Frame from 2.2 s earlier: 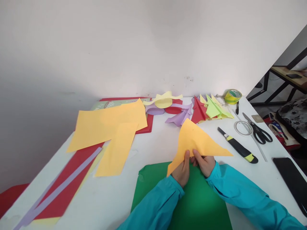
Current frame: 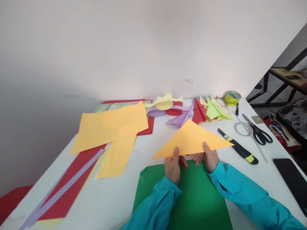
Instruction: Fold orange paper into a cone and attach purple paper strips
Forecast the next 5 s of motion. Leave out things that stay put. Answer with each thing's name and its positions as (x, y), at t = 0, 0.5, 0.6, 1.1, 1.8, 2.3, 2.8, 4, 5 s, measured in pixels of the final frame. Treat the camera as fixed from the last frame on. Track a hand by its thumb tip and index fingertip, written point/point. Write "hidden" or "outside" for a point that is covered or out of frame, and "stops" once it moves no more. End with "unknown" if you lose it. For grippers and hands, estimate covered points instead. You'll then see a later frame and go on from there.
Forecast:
folded orange paper: (191, 141) (197, 136) (198, 135) (194, 136) (189, 188) (177, 206) (184, 143) (187, 134) (189, 149)
left hand: (177, 148)/(188, 158) (180, 151)/(172, 140) (178, 153)/(165, 141) (185, 154)/(182, 150) (185, 157)/(190, 154) (195, 170)/(195, 173) (183, 152)/(183, 147) (174, 146)/(175, 145) (172, 147)/(169, 148)
right hand: (204, 142)/(195, 149) (210, 135)/(204, 146) (210, 136)/(204, 146) (202, 139)/(199, 150) (195, 153)/(193, 142) (198, 168)/(198, 168) (202, 142)/(202, 141) (202, 139)/(199, 142) (207, 139)/(203, 140)

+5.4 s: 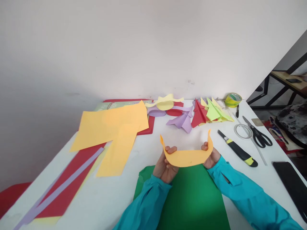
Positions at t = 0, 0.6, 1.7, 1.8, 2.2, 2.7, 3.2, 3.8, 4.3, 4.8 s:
folded orange paper: (188, 158) (188, 161) (194, 180) (195, 189) (198, 194) (197, 193) (194, 192) (193, 194) (195, 195) (196, 195)
left hand: (169, 149)/(166, 150) (170, 149)/(170, 149) (174, 147)/(174, 159) (177, 149)/(175, 161) (190, 157)/(186, 165) (192, 158)/(188, 166) (190, 159)/(185, 167) (191, 160)/(185, 167) (194, 166)/(187, 171) (196, 169)/(188, 175)
right hand: (207, 144)/(206, 145) (208, 144)/(208, 148) (204, 145)/(204, 157) (203, 146)/(203, 158) (199, 152)/(198, 159) (199, 151)/(197, 152) (191, 161)/(192, 152) (189, 166)/(188, 153) (189, 170)/(188, 152) (191, 161)/(188, 153)

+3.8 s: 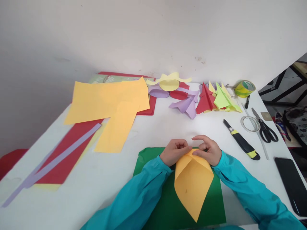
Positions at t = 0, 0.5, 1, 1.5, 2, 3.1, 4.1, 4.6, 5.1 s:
folded orange paper: (194, 180) (195, 181) (197, 182) (199, 182) (202, 183) (202, 178) (206, 172) (203, 173) (200, 174)
left hand: (194, 147)/(187, 153) (197, 153)/(189, 157) (199, 156)/(189, 161) (202, 158)/(190, 164) (201, 155)/(202, 171) (203, 157)/(204, 165) (199, 158)/(200, 155) (199, 159)/(186, 154) (189, 162)/(192, 156)
right hand: (192, 153)/(191, 140) (191, 157)/(191, 139) (194, 148)/(190, 139) (194, 146)/(189, 140) (195, 150)/(191, 140) (193, 150)/(190, 140) (202, 144)/(196, 136) (198, 148)/(195, 142) (196, 151)/(193, 143)

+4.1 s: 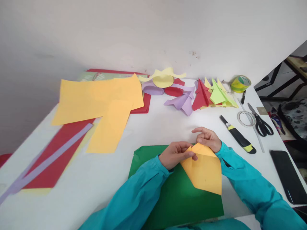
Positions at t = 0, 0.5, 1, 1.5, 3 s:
folded orange paper: (203, 168) (200, 169) (197, 170) (198, 171) (202, 171)
left hand: (196, 154)/(197, 151) (195, 155)/(183, 151) (186, 158)/(189, 153) (189, 160)/(194, 152) (195, 168)/(194, 150)
right hand: (198, 140)/(192, 133) (194, 145)/(191, 138) (193, 147)/(189, 140) (191, 149)/(188, 139) (196, 147)/(191, 137)

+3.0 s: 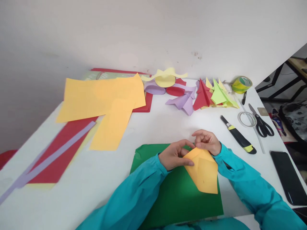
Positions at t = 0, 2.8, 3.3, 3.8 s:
folded orange paper: (202, 169) (224, 161) (224, 169) (204, 133)
left hand: (195, 166)/(194, 149) (195, 147)/(193, 153) (197, 149)/(196, 155) (181, 133)/(186, 136)

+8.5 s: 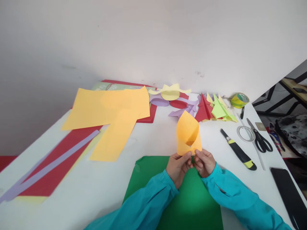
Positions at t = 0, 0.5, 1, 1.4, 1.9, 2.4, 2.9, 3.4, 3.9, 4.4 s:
folded orange paper: (189, 135) (191, 135) (192, 136) (193, 135) (192, 136) (192, 136) (195, 135) (191, 134) (198, 150) (202, 146)
left hand: (193, 153)/(191, 157) (195, 152)/(195, 160) (188, 148)/(189, 155) (189, 149)/(189, 157) (189, 148)/(190, 157) (190, 150)/(193, 159) (197, 155)/(194, 162) (188, 149)/(186, 150) (196, 160)/(195, 157) (193, 155)/(195, 158)
right hand: (197, 149)/(197, 159) (197, 151)/(196, 161) (199, 148)/(198, 159) (199, 149)/(197, 159) (197, 150)/(197, 158) (195, 151)/(196, 159) (196, 151)/(197, 162) (205, 150)/(198, 160) (197, 155)/(196, 156) (197, 155)/(196, 157)

